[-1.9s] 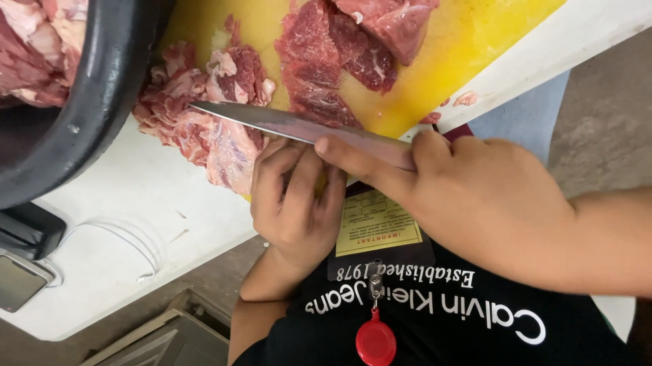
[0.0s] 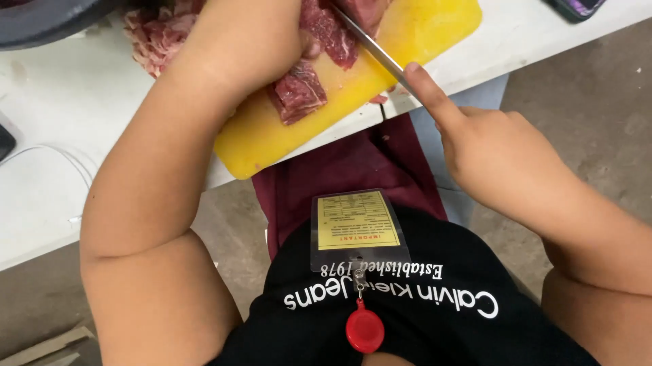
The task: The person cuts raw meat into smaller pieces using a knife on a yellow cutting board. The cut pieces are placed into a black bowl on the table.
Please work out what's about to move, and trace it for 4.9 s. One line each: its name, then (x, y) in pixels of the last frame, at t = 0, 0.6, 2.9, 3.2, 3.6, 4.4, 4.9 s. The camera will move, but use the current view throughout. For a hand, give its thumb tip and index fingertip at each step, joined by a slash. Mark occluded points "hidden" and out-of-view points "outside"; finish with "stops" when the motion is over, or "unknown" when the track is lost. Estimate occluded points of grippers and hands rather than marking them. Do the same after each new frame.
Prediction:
kitchen knife with pink handle: (392, 68) (386, 78) outside (414, 30) (353, 82) (417, 5) (405, 9)
dark red meat slice: (340, 43) (337, 34) hidden outside (309, 36) hidden hidden
right hand: (464, 134)/(415, 70) (399, 93)/(376, 15) outside (406, 64)/outside (371, 122)/(365, 44) (416, 53)/outside (410, 66)/outside

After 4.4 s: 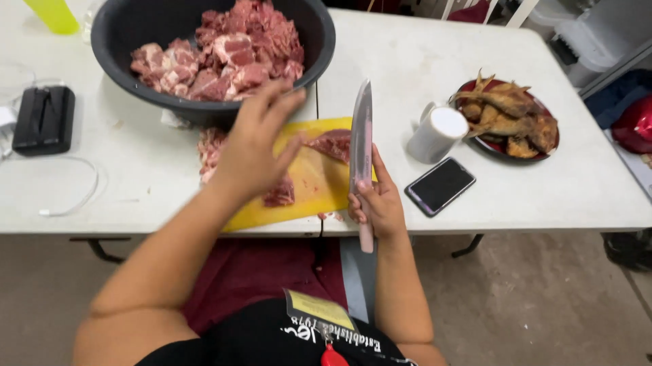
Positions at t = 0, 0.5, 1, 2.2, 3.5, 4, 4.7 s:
kitchen knife with pink handle: (362, 163) (355, 158) (354, 153) (353, 159) (353, 167) stops
left hand: (306, 135)/(305, 92) (299, 193)/(291, 166) (301, 187)/(293, 166) (301, 193)/(293, 171) (295, 194)/(287, 173) (292, 191)/(277, 171) (283, 208)/(276, 184)
right hand: (357, 184)/(373, 147) (352, 187)/(370, 149) (352, 185)/(368, 149) (352, 191)/(367, 153) (347, 193)/(367, 153) (347, 194)/(365, 155) (345, 187)/(365, 152)

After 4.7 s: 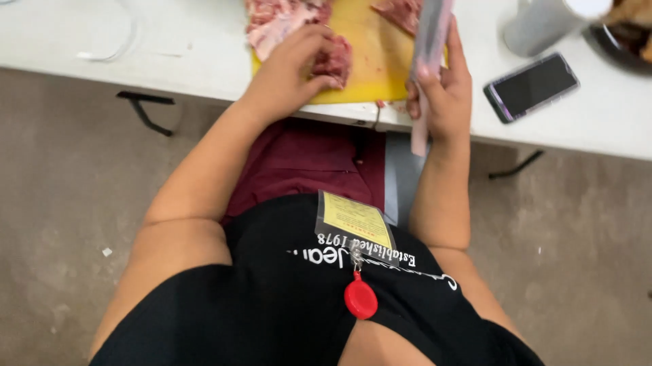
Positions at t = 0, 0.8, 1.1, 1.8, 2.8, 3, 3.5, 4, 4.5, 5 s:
kitchen knife with pink handle: (429, 46) (384, 57) (342, 62) (335, 67) (357, 75) (378, 74) (372, 53) (355, 75) (352, 97) (361, 104)
small chunk of red meat: (333, 61) (352, 37) (352, 35) (356, 22) (348, 31) (349, 30) (355, 22) stops
small narrow meat slice: hidden hidden hidden hidden (356, 21) (375, 11) outside stops
left hand: (339, 85)/(335, 51) (348, 55)/(342, 46) (340, 51)/(342, 50) (347, 39)/(339, 51) (344, 47)/(337, 50) (346, 43)/(340, 48) (345, 36)/(340, 39) (351, 37)/(347, 43) (347, 39)/(346, 44) (353, 39)/(343, 43)
right hand: (417, 67)/(453, 20) (385, 104)/(396, 71) (369, 114)/(371, 94) (379, 108)/(375, 92) (389, 122)/(387, 99) (397, 106)/(402, 91) (398, 101)/(399, 55) (391, 131)/(382, 81) (392, 135)/(391, 122) (407, 140)/(402, 126)

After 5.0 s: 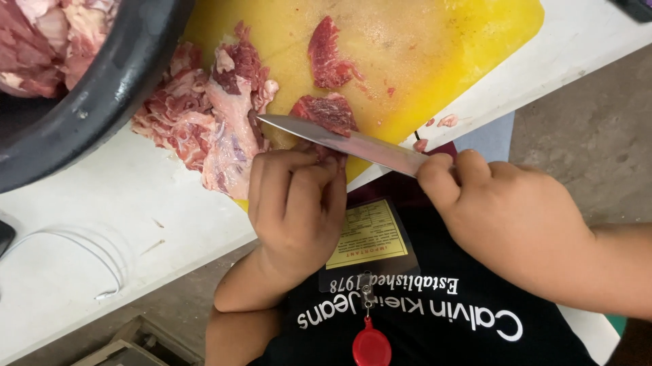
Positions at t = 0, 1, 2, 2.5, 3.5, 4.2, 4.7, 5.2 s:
kitchen knife with pink handle: (377, 151) (398, 137) (362, 151) (387, 164) (397, 145) (405, 108) (361, 154) (347, 149)
small chunk of red meat: (324, 124) (328, 143) (328, 133) (336, 127) (331, 131) (331, 143) (331, 142) (323, 135)
marbled oval meat slice: hidden (327, 107) (371, 59) stops
left hand: (334, 153)/(326, 172) (329, 167)/(324, 191) (338, 162)/(332, 161) (335, 160)/(334, 158) (338, 167)/(334, 162) (310, 175)/(313, 176) (321, 168)/(321, 157) (341, 166)/(317, 151)
right hand: (468, 175)/(454, 168) (477, 172)/(478, 155) (452, 197)/(409, 150) (488, 184)/(388, 167) (464, 163)/(392, 147) (453, 131)/(391, 74) (486, 196)/(388, 155) (436, 163)/(353, 144)

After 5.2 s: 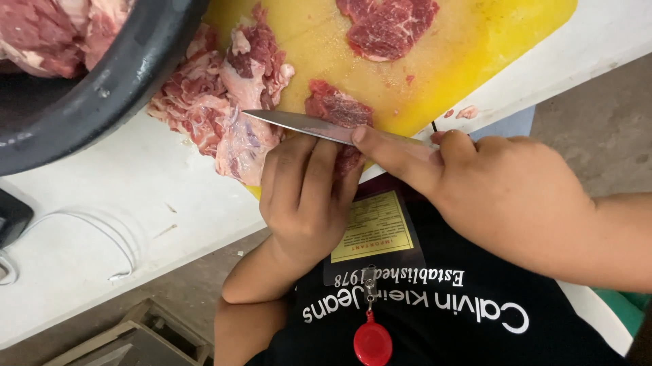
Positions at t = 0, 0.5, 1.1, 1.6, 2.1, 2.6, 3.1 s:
kitchen knife with pink handle: (362, 138) (370, 136) (404, 106) (423, 81) (479, 50) (415, 118) (450, 86)
small chunk of red meat: (339, 122) (337, 121) (348, 130) (346, 137) (346, 149) (354, 140) (357, 156)
marbled oval meat slice: (391, 27) (391, 27) (391, 27) (391, 27) (391, 27) (391, 27) (427, 27)
small round meat slice: hidden hidden (345, 77) (352, 78) (352, 78) (352, 78) (378, 18)
left hand: (357, 154)/(333, 139) (342, 153)/(330, 143) (349, 156)/(338, 148) (357, 157)/(336, 144) (319, 175)/(332, 157) (368, 150)/(343, 129) (370, 147)/(341, 100)
right hand: (452, 155)/(368, 133) (439, 141)/(365, 128) (469, 158)/(401, 89) (486, 138)/(448, 62) (529, 114)/(497, 17) (531, 157)/(425, 104) (509, 133)/(455, 60)

